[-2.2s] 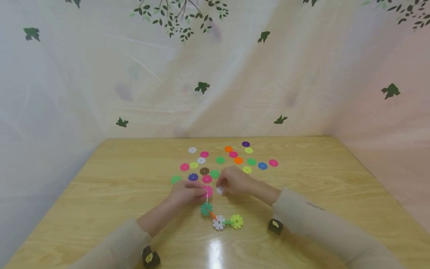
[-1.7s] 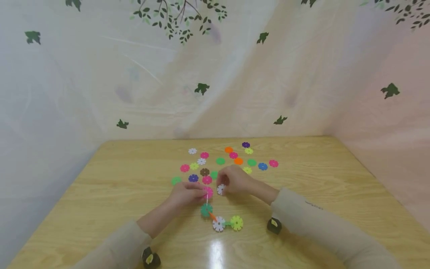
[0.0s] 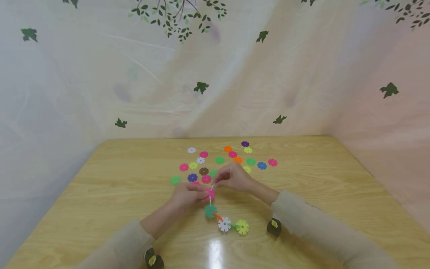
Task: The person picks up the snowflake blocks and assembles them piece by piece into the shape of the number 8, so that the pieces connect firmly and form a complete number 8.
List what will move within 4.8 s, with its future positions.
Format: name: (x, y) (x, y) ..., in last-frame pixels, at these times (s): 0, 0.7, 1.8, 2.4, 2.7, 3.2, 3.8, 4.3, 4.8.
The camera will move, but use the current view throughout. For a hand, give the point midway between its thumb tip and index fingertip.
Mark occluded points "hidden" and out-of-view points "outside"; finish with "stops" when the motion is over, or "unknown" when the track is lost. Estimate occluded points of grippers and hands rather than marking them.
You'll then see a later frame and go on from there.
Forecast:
multicolored snowflake block chain: (216, 216) (217, 217) (217, 218) (216, 218) (216, 219) (213, 221) (214, 220) (223, 217) (224, 223)
white snowflake block: (213, 187) (210, 187) (210, 188) (211, 188) (212, 188) (213, 190) (213, 189) (213, 190) (212, 199)
dark blue snowflake block: hidden (226, 176) (225, 182) (219, 181) (219, 181) (220, 185) (219, 185) (215, 182) (213, 193)
right hand: (214, 185) (223, 170) (225, 180) (219, 179) (218, 178) (217, 182) (216, 182) (219, 179) (216, 187)

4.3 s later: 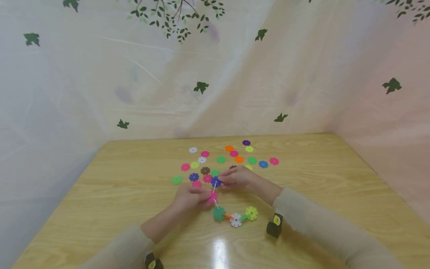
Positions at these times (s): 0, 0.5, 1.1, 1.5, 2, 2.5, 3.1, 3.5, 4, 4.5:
multicolored snowflake block chain: (224, 216) (225, 223) (225, 224) (225, 223) (224, 224) (224, 224) (224, 223) (224, 224) (224, 230) (232, 224)
white snowflake block: (214, 189) (213, 199) (212, 199) (212, 199) (212, 199) (212, 200) (212, 199) (213, 199) (213, 203) (214, 203)
dark blue snowflake block: (216, 182) (214, 192) (214, 192) (214, 192) (214, 192) (213, 192) (213, 191) (214, 192) (215, 196) (213, 196)
brown snowflake block: (233, 167) (233, 167) (233, 167) (233, 167) (234, 170) (230, 175) (220, 185) (218, 187) (217, 191) (213, 190)
right hand: (220, 178) (217, 186) (217, 186) (231, 165) (234, 171) (229, 176) (221, 184) (219, 186) (219, 190) (215, 189)

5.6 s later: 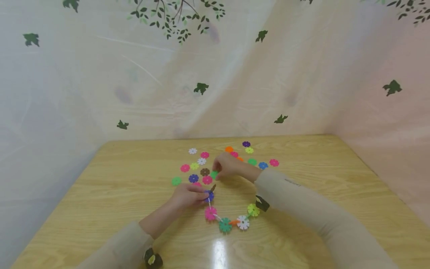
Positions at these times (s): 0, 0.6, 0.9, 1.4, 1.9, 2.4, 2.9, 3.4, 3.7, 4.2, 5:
multicolored snowflake block chain: (226, 224) (225, 225) (225, 224) (225, 224) (224, 227) (224, 231) (224, 227) (234, 222) (237, 225) (237, 230) (233, 229)
white snowflake block: (210, 203) (209, 203) (209, 203) (209, 203) (209, 205) (210, 207) (210, 205) (215, 207) (215, 211) (215, 218) (209, 219)
dark blue snowflake block: (209, 196) (209, 196) (209, 196) (209, 196) (210, 198) (211, 199) (209, 197) (211, 200) (211, 204) (209, 211) (203, 213)
brown snowflake block: (212, 189) (212, 189) (212, 189) (213, 189) (214, 189) (216, 192) (214, 189) (214, 192) (213, 196) (211, 203) (204, 204)
green snowflake block: (214, 175) (220, 175) (223, 175) (220, 181) (220, 184) (220, 186) (218, 185) (216, 185) (215, 189) (212, 194) (206, 196)
right hand: (216, 175) (222, 177) (224, 175) (220, 180) (220, 183) (220, 186) (218, 184) (220, 182) (219, 185) (216, 190) (209, 177)

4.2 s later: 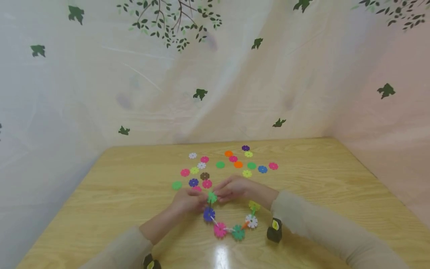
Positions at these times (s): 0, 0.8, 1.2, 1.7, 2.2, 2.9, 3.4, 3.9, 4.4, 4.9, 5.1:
green snowflake block: (212, 197) (206, 199) (205, 200) (205, 200) (205, 200) (206, 201) (207, 199) (208, 206) (207, 204) stops
pink snowflake block: (207, 184) (207, 184) (207, 184) (210, 186) (213, 192) (212, 193) stops
right hand: (215, 193) (208, 181) (209, 184) (212, 186) (214, 190) (213, 194) (212, 193) (211, 197) (224, 182) (245, 173) (245, 173)

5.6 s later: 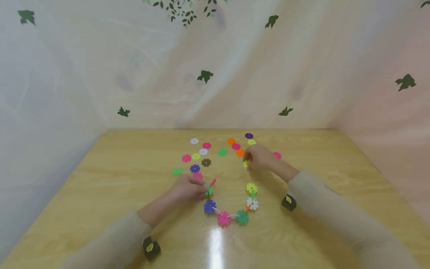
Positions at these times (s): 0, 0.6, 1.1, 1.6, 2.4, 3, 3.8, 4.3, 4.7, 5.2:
multicolored snowflake block chain: (241, 217) (243, 217) (243, 217) (243, 218) (247, 211) (252, 206) (255, 210) stops
white snowflake block: (217, 211) (219, 211) (218, 212) (218, 212) (222, 207) (230, 210) (231, 215) stops
dark blue snowflake block: (210, 207) (211, 207) (211, 207) (211, 208) (215, 204) (221, 209) (223, 214) stops
brown snowflake block: (209, 198) (210, 198) (210, 199) (210, 199) (214, 195) (217, 200) (217, 205) stops
yellow snowflake block: (246, 164) (237, 173) (225, 178) (222, 179) (220, 176) (217, 178) (220, 181) stops
left hand: (208, 189) (210, 189) (210, 188) (210, 189) (210, 186) (211, 189) (218, 182) stops
right hand: (246, 166) (238, 171) (225, 175) (221, 176) (218, 172) (223, 176) (226, 179) (235, 160) (259, 150) (263, 160)

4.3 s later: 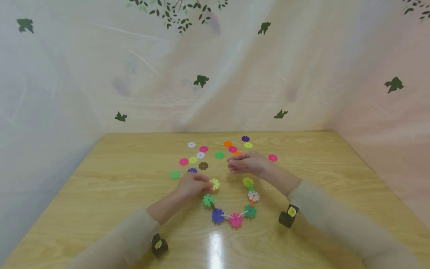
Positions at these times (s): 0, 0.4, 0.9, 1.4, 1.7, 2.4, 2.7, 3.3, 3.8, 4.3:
light blue snowflake block: (262, 160) (262, 160) (259, 160) (246, 172) (232, 178) (221, 181) (219, 182) stops
right hand: (231, 162) (255, 152) (259, 162) (244, 169) (232, 176) (222, 182) (220, 183) (221, 184) (229, 177) (250, 161)

